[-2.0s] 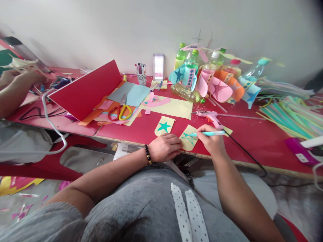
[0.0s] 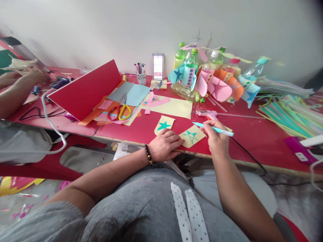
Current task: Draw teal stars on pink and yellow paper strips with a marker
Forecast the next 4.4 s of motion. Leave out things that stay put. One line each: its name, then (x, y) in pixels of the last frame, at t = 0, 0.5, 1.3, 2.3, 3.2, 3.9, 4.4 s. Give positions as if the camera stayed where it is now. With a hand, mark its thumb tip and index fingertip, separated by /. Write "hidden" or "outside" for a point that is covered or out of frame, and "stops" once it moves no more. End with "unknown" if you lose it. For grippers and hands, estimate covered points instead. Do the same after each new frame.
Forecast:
teal marker: (213, 129) (209, 131) (207, 134) stops
yellow paper strip with outlined teal star: (192, 136) (193, 141) stops
right hand: (206, 124)/(205, 124) (200, 128)/(200, 131) (196, 132)/(197, 135) (198, 133)/(199, 136) (197, 133)/(198, 136) (197, 134)/(198, 137) (199, 135)/(200, 139)

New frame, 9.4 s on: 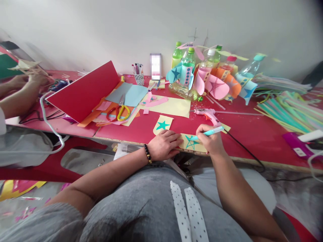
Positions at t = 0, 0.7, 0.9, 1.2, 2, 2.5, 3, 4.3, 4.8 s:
teal marker: (207, 133) (207, 133) (207, 132) (208, 132) (208, 133) (208, 133) (207, 133) (211, 129) (214, 131)
right hand: (198, 134)/(199, 138) (199, 134)/(200, 137) (199, 133)/(200, 137) (199, 133)/(200, 137) (200, 133)/(200, 136) (199, 134)/(199, 137) (199, 134)/(199, 138) (202, 127)/(202, 131) (204, 128)/(204, 133)

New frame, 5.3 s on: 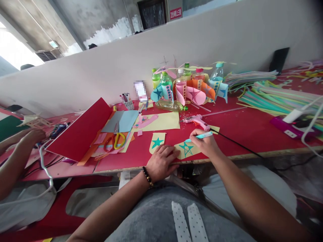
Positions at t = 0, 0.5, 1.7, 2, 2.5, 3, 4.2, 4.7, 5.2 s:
yellow paper strip with outlined teal star: (187, 149) (187, 149) (187, 149) (187, 149) (187, 149) (187, 149) (187, 150) (184, 143) (185, 144)
left hand: (179, 166)/(180, 152) (179, 166)/(181, 152) (179, 166)/(181, 152) (179, 166)/(181, 152) (179, 166)/(180, 152) (179, 166)/(181, 152) (178, 167)/(179, 152) (179, 157)/(180, 153) (182, 161)/(181, 161)
right hand: (191, 137)/(193, 140) (190, 137)/(192, 141) (190, 137)/(192, 141) (190, 137)/(192, 141) (191, 138)/(193, 141) (191, 137)/(193, 142) (196, 130)/(195, 131) (192, 134)/(193, 129) (190, 137)/(190, 132)

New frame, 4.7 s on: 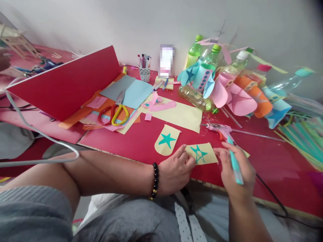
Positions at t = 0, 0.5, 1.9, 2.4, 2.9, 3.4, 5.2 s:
teal marker: (234, 161) (226, 156) (248, 146) (243, 134) (252, 142) (234, 155) hidden
yellow paper strip with outlined teal star: (200, 154) (201, 156) (184, 143) (185, 144) (185, 144) (185, 144) (188, 147)
pink hot glue gun: (222, 130) (222, 130) (229, 132) (229, 127) (231, 124) (229, 123) (229, 123)
left hand: (190, 170)/(190, 164) (193, 178)/(190, 176) (189, 169)/(184, 162) (188, 169)/(184, 163) (190, 169)/(186, 164) (186, 174)/(188, 168) (180, 155)/(177, 147)
right hand: (221, 152)/(222, 145) (212, 152)/(213, 145) (237, 144)/(239, 142) (233, 130)/(237, 132) (240, 136)/(242, 134) (232, 150)/(217, 143) unknown

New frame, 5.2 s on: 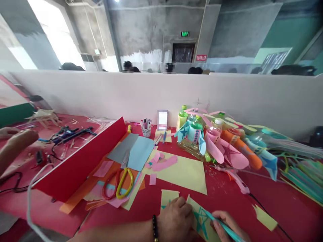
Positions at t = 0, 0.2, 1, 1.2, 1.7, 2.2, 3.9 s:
teal marker: hidden hidden (231, 229) (232, 226) (224, 223) (225, 219) hidden
yellow paper strip with outlined teal star: (202, 219) (203, 223) (203, 226) (203, 226) (203, 229) stops
left hand: (196, 236)/(190, 223) (197, 231)/(188, 224) (188, 215)/(191, 220) (187, 215)/(193, 218) (189, 217)/(195, 221) stops

